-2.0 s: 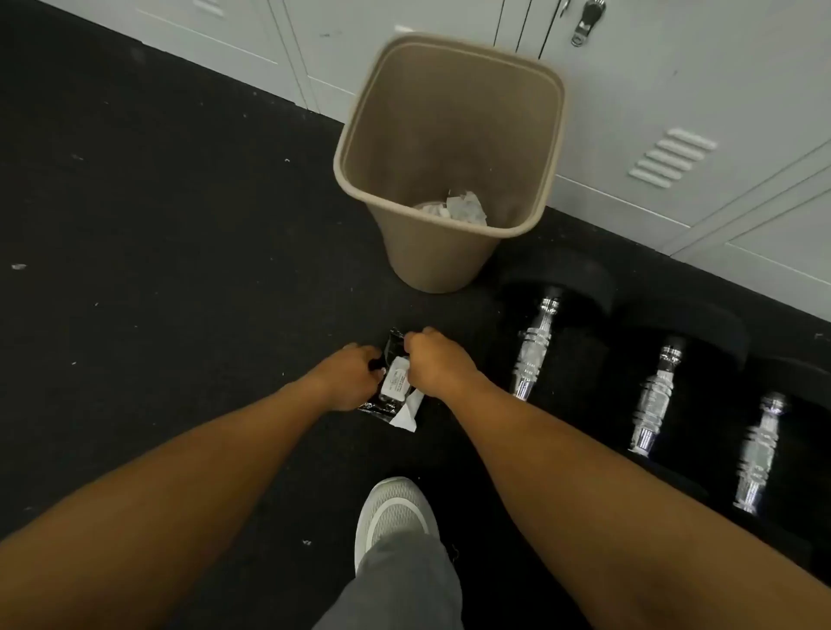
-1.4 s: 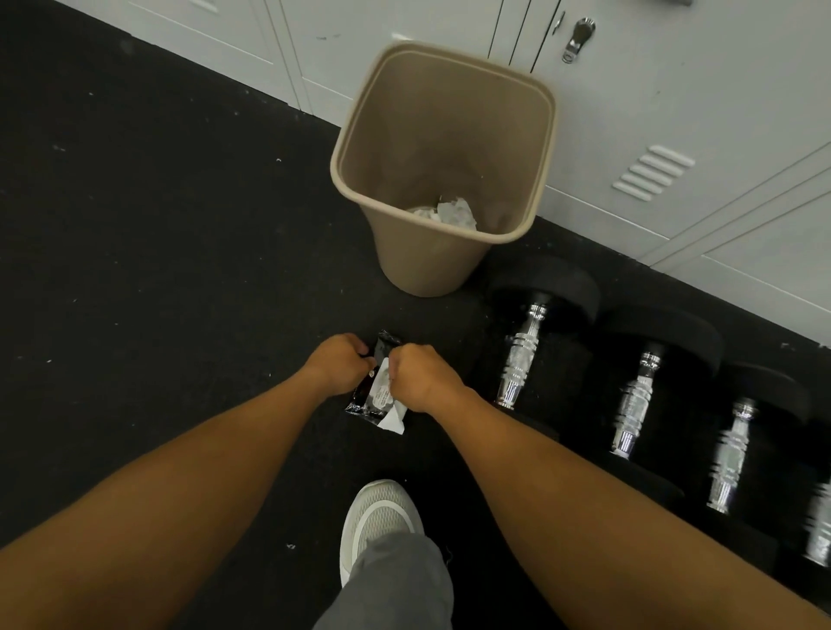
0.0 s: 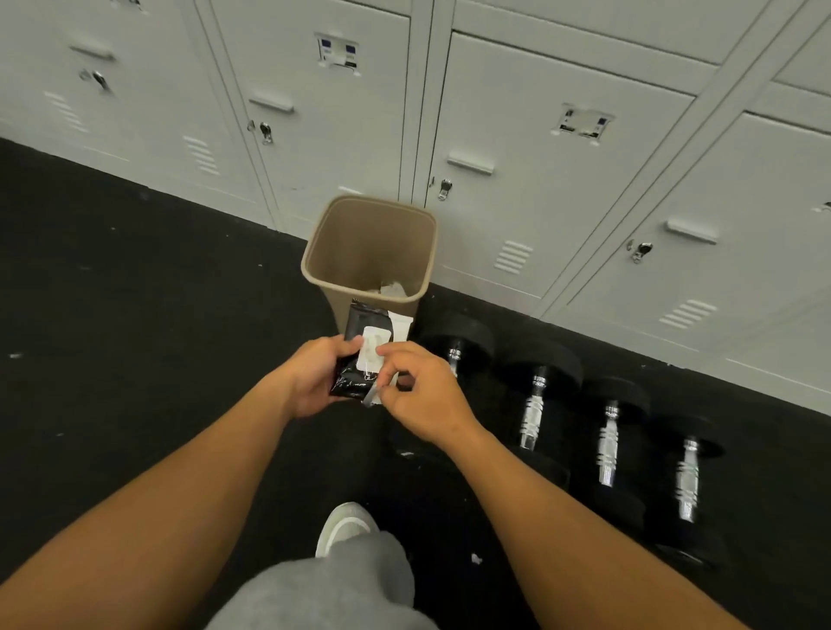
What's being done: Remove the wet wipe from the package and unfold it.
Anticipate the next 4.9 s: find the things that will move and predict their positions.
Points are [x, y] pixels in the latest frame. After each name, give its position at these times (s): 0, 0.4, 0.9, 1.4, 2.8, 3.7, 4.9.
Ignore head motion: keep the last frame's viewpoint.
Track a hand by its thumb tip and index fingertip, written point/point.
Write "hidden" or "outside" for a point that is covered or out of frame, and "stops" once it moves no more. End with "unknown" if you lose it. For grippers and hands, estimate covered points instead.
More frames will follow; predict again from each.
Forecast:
black and white wet wipe package: [371, 353] [422, 331] [453, 304] [457, 296] [466, 279] [471, 308] [425, 286]
white wet wipe: hidden hidden hidden hidden [486, 252] [538, 221] [511, 334]
left hand: [363, 344]/[377, 346] [410, 313]/[430, 313] [440, 289]/[470, 285] [443, 281]/[473, 275] [456, 357]/[485, 272] [470, 365]/[486, 299] [417, 306]/[436, 263]
right hand: [387, 390]/[379, 390] [456, 339]/[441, 339] [455, 304]/[471, 310] [478, 301]/[469, 295] [498, 234]/[501, 230] [585, 184]/[570, 182] [455, 295]/[455, 299]

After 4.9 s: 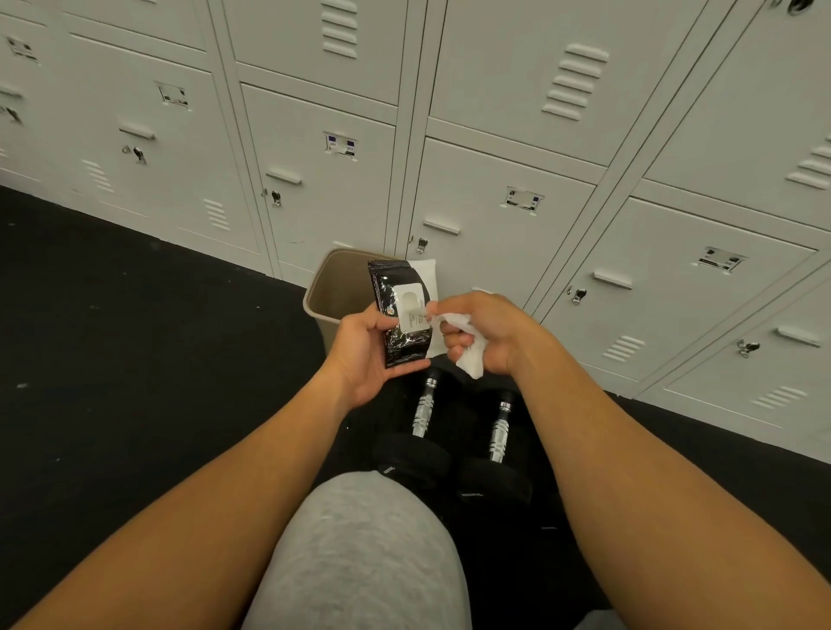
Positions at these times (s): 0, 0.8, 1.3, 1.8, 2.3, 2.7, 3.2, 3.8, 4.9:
black and white wet wipe package: [405, 312] [363, 400] [355, 418] [342, 440] stops
white wet wipe: [467, 344] [403, 361] [377, 394] [382, 379] [451, 354] [491, 362] [514, 365] [564, 332] [580, 370]
left hand: [400, 325]/[413, 296] [360, 388]/[360, 378] [350, 403]/[352, 398] [356, 387]/[360, 383] [443, 351]/[451, 343] [462, 373]/[485, 337] [507, 363]/[509, 362] [565, 306]/[563, 311] [586, 362]/[563, 375]
right hand: [427, 316]/[427, 320] [391, 338]/[385, 345] [380, 377]/[375, 373] [387, 362]/[387, 359] [474, 337]/[475, 336] [520, 346]/[513, 345] [529, 337]/[514, 347] [587, 336]/[574, 303] [599, 376]/[597, 354]

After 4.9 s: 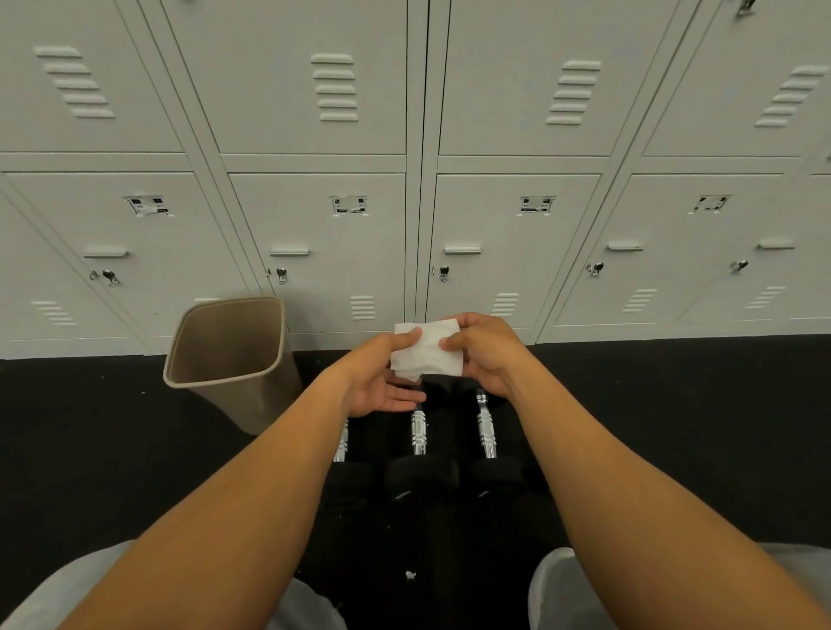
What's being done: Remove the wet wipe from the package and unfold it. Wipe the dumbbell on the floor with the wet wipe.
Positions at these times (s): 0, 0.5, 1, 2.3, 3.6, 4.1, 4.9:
white wet wipe: [427, 349] [503, 326] [560, 369] [565, 402] [573, 416] [547, 426] [546, 430]
left hand: [426, 342]/[420, 358] [487, 332]/[483, 324] [550, 366]/[549, 360] [536, 411]/[546, 383] [533, 396]/[548, 376] stops
right hand: [442, 349]/[437, 330] [520, 331]/[510, 311] [573, 364]/[565, 362] [566, 406]/[560, 412] [589, 418]/[574, 409] [555, 447]/[536, 433] [557, 453]/[539, 446]

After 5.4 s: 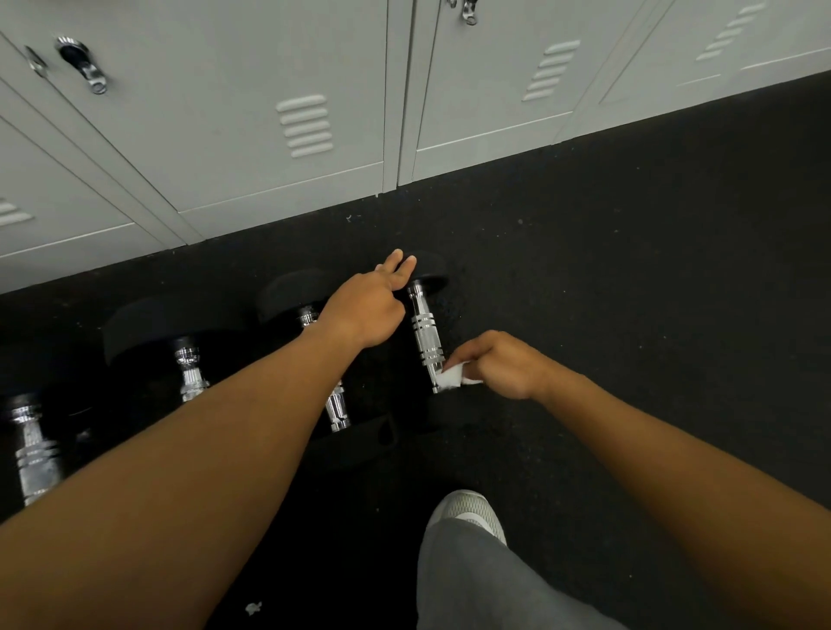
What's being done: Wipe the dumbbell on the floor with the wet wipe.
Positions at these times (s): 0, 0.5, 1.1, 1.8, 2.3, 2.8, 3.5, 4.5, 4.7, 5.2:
white wet wipe: [453, 377] [426, 326] [435, 310] [441, 346] [413, 308] [411, 330] [432, 357] [450, 345] [430, 368] [436, 366]
right hand: [468, 369]/[442, 375] [443, 316]/[429, 317] [438, 303]/[427, 316] [455, 341]/[434, 333] [427, 347]/[396, 330] [415, 372]/[409, 363] [442, 358]/[426, 364] [465, 350]/[447, 356] [457, 374]/[430, 375] [470, 381]/[445, 377]

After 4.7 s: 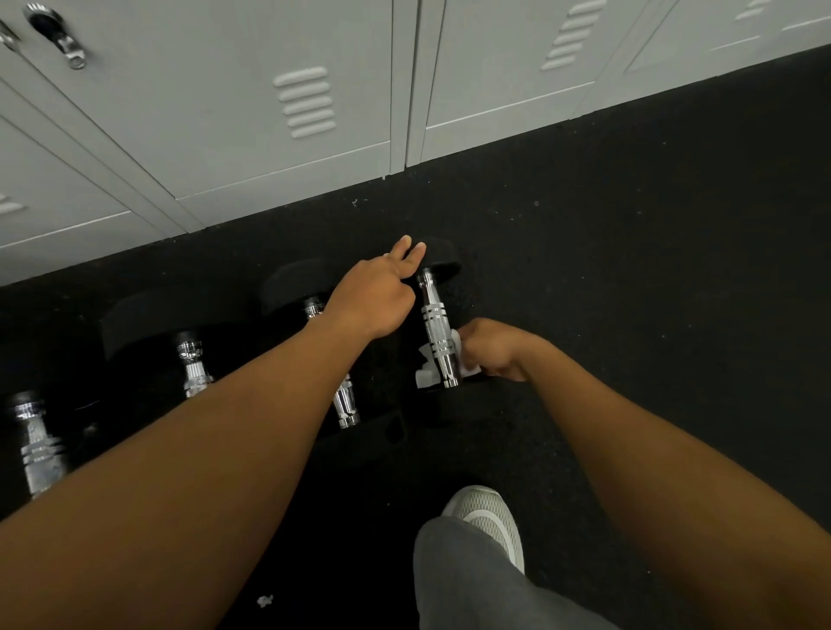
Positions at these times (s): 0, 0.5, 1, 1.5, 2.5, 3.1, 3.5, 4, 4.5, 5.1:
white wet wipe: [441, 361] [447, 359] [448, 354] [449, 333] [451, 282] [396, 320] [416, 294] [416, 305] [436, 337] [427, 377]
left hand: [396, 287]/[421, 239] [395, 287]/[420, 239] [395, 287]/[420, 239] [392, 290]/[415, 242] [445, 270]/[451, 278] [393, 327]/[401, 329] [428, 308]/[443, 310] [413, 304]/[430, 297] [438, 366]/[438, 354] [425, 377]/[438, 384]
right hand: [469, 368]/[441, 368] [483, 374]/[456, 370] [465, 355]/[453, 368] [430, 383]/[433, 361] [468, 288]/[449, 271] [464, 254]/[443, 216] [455, 287]/[421, 238] [465, 289]/[425, 239] [469, 289]/[431, 236] [457, 293]/[425, 237]

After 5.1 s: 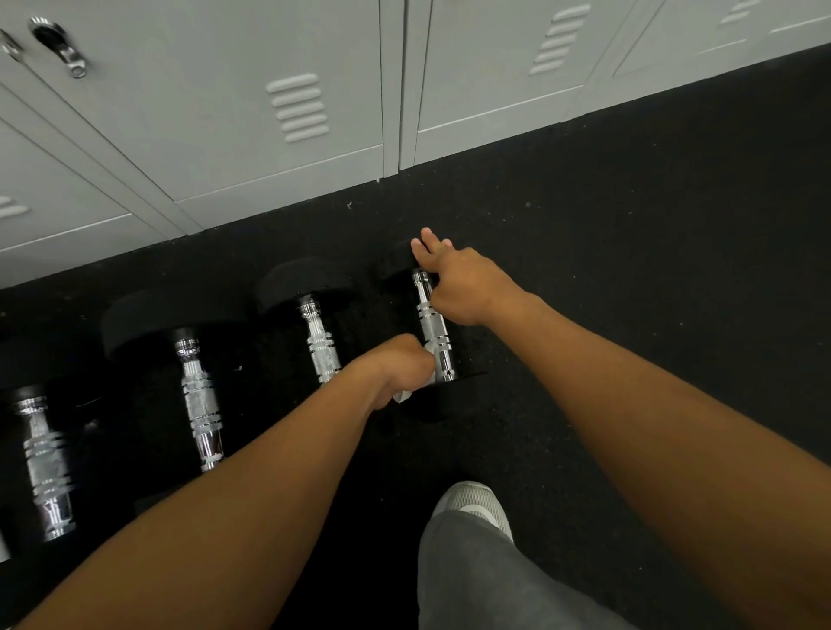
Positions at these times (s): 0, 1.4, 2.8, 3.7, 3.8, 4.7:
white wet wipe: [418, 373] [431, 313] [415, 327] [411, 352] [392, 336] [372, 317]
left hand: [416, 373]/[429, 380] [434, 346]/[425, 289] [412, 331]/[442, 320] [373, 372]/[420, 343] [354, 366]/[400, 325] [238, 305]/[257, 282]
right hand: [447, 291]/[416, 237] [442, 291]/[417, 237] [443, 291]/[405, 239] [454, 290]/[421, 237] [446, 290]/[417, 245] [380, 333]/[373, 310]

